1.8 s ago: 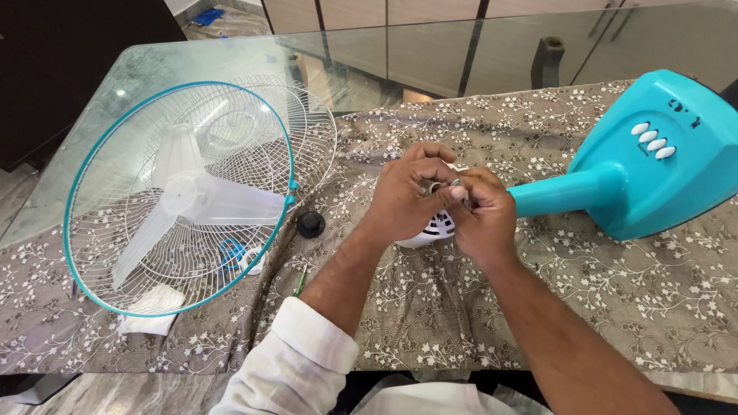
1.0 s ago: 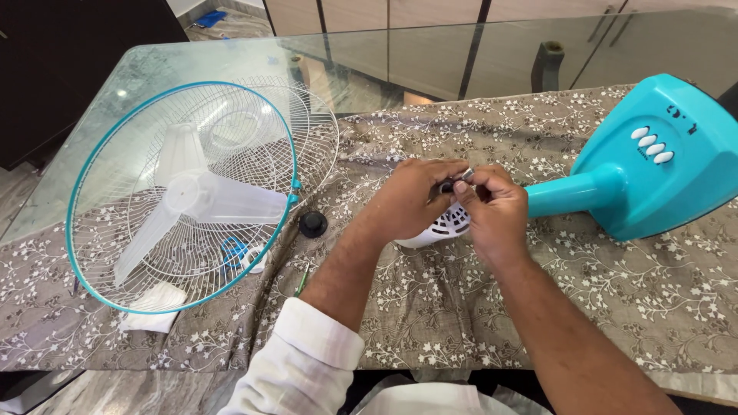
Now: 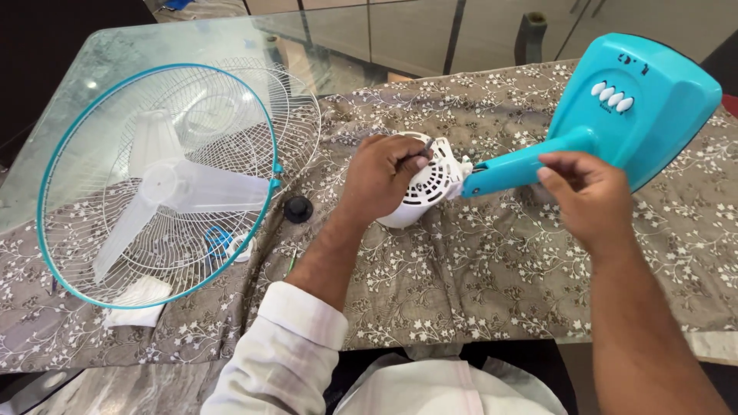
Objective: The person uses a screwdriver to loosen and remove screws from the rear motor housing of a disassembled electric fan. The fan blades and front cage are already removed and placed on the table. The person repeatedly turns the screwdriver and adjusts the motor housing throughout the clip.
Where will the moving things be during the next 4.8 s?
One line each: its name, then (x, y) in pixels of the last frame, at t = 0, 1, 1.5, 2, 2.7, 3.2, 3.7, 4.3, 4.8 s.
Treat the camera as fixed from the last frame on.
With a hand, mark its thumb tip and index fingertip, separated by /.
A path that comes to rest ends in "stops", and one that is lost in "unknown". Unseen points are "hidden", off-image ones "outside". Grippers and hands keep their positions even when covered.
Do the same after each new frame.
teal table fan body with white motor housing: (556, 156) (539, 164) (540, 156) (537, 153) (538, 139) (544, 147) (549, 149) stops
green-handled screwdriver: (292, 262) hidden hidden hidden (476, 203) (489, 166) (468, 156) (454, 162) (451, 161)
right hand: (542, 171)/(542, 159) (353, 316)/(333, 273) (301, 300)/(292, 291) (325, 283)/(318, 279) (474, 218)/(493, 180) (485, 172)/(522, 141) (463, 165)/(498, 131) (453, 172)/(481, 138) (451, 172)/(476, 140)

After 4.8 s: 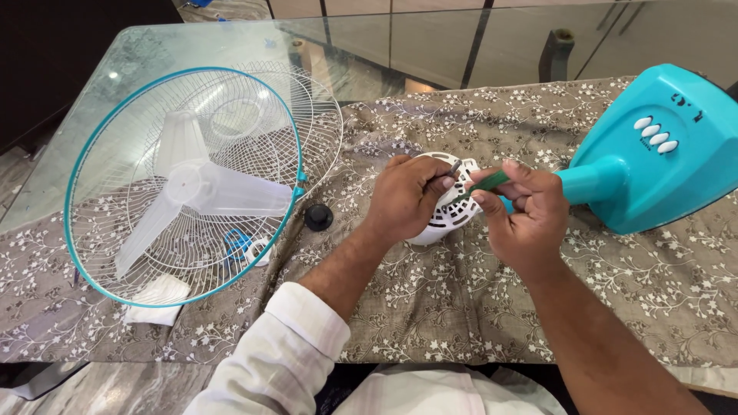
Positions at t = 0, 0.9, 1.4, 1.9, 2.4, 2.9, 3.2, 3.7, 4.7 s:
green-handled screwdriver: (481, 186) (476, 183) (480, 181) (472, 185) (463, 185) (467, 183) (457, 184) (457, 183) (460, 175)
right hand: (479, 196)/(508, 166) (471, 176)/(497, 158) (474, 179)/(503, 158) (465, 179)/(485, 162) (451, 172)/(476, 167) (461, 173)/(487, 173) (465, 187)/(478, 173) (465, 182)/(473, 170) (448, 173)/(466, 150)

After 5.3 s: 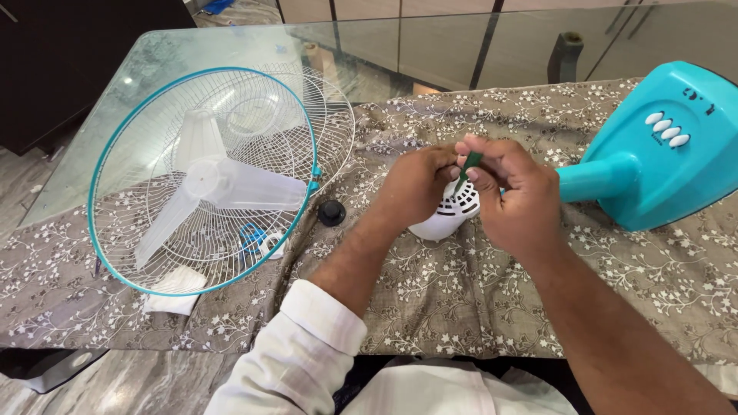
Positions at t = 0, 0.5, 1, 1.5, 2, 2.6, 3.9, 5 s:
green-handled screwdriver: (467, 168) (477, 174) (476, 183) (563, 172) (608, 259) (607, 252) hidden hidden
left hand: (459, 168)/(463, 162) (465, 180)/(474, 171) (464, 172)/(468, 166) (456, 159)/(461, 155) (450, 172)/(437, 147) (473, 235)/(452, 211) (582, 300)/(576, 290) (581, 301)/(584, 301)
right hand: (470, 167)/(470, 141) (461, 170)/(484, 153) (476, 182)/(487, 166) (577, 165)/(609, 151) (601, 251)/(598, 255) (594, 261)/(590, 253) (566, 260)/(578, 258) (605, 246)/(615, 255)

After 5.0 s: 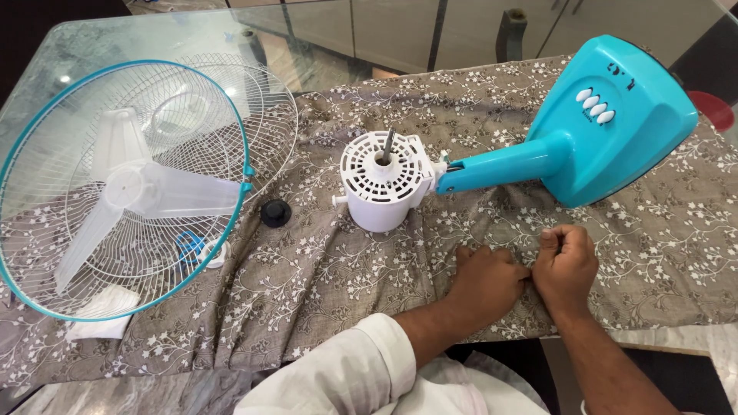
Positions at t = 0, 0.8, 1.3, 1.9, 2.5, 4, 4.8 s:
teal table fan body with white motor housing: (532, 159) (532, 159) (532, 159) (532, 159) (532, 159) (529, 157) (539, 172)
green-handled screwdriver: hidden hidden (549, 259) (420, 291) (431, 284) stops
small metal screw: hidden hidden hidden (467, 253) (429, 268) hidden (419, 220)
left hand: (522, 284)/(525, 283) (372, 258)/(375, 246) (291, 261)/(287, 253) (418, 287)/(421, 278) (416, 288)/(414, 268) (393, 155)/(383, 140) (407, 218)/(409, 217)
right hand: (542, 228)/(553, 236) (563, 230)/(560, 243) (618, 234)/(596, 253) (481, 235)/(467, 258) (435, 270)/(435, 273) (477, 239)/(476, 243) (429, 220)/(430, 215)

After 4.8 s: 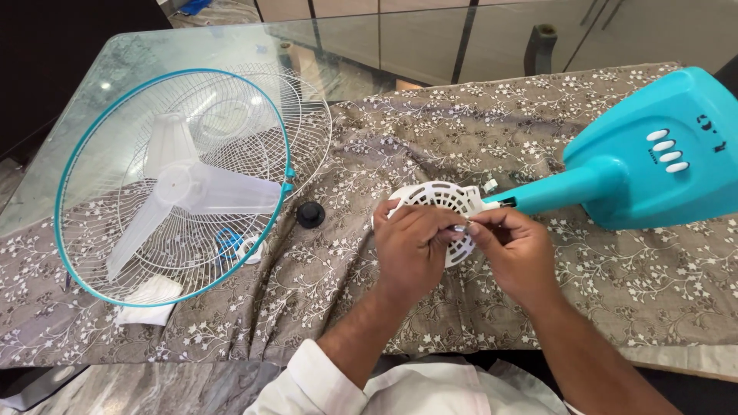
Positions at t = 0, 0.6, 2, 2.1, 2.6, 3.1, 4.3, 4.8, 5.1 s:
green-handled screwdriver: (488, 291) (488, 291) (459, 306) (462, 300) (486, 286) (502, 287) hidden (505, 251) (505, 251)
left hand: (458, 225)/(460, 225) (455, 199)/(455, 199) (426, 225)/(448, 236) (428, 224)/(457, 231) (439, 232)/(460, 241) (436, 231)/(449, 243) (441, 236)/(445, 250) stops
right hand: (473, 228)/(473, 224) (493, 231)/(489, 238) (461, 236)/(444, 242) (460, 237)/(444, 237) (489, 236)/(476, 238) (516, 241)/(512, 240) (446, 227)/(447, 225) (428, 221)/(436, 214) (423, 217)/(430, 211)

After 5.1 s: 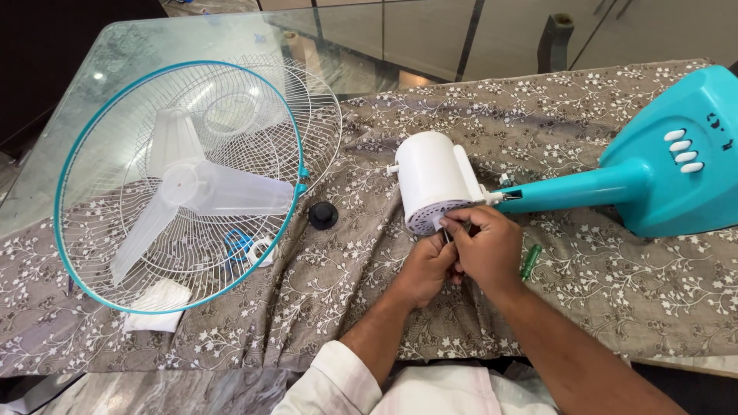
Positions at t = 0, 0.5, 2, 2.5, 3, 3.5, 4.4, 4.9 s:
green-handled screwdriver: (529, 265) (529, 265) (529, 265) (529, 265) (529, 265) (515, 265) (491, 265) (458, 244)
right hand: (443, 223)/(449, 216) (442, 218)/(450, 215) (443, 219)/(453, 225) (441, 217)/(453, 185) (441, 213)/(455, 189) (489, 230)/(503, 202) (495, 269)/(487, 251) (462, 261)/(464, 244)

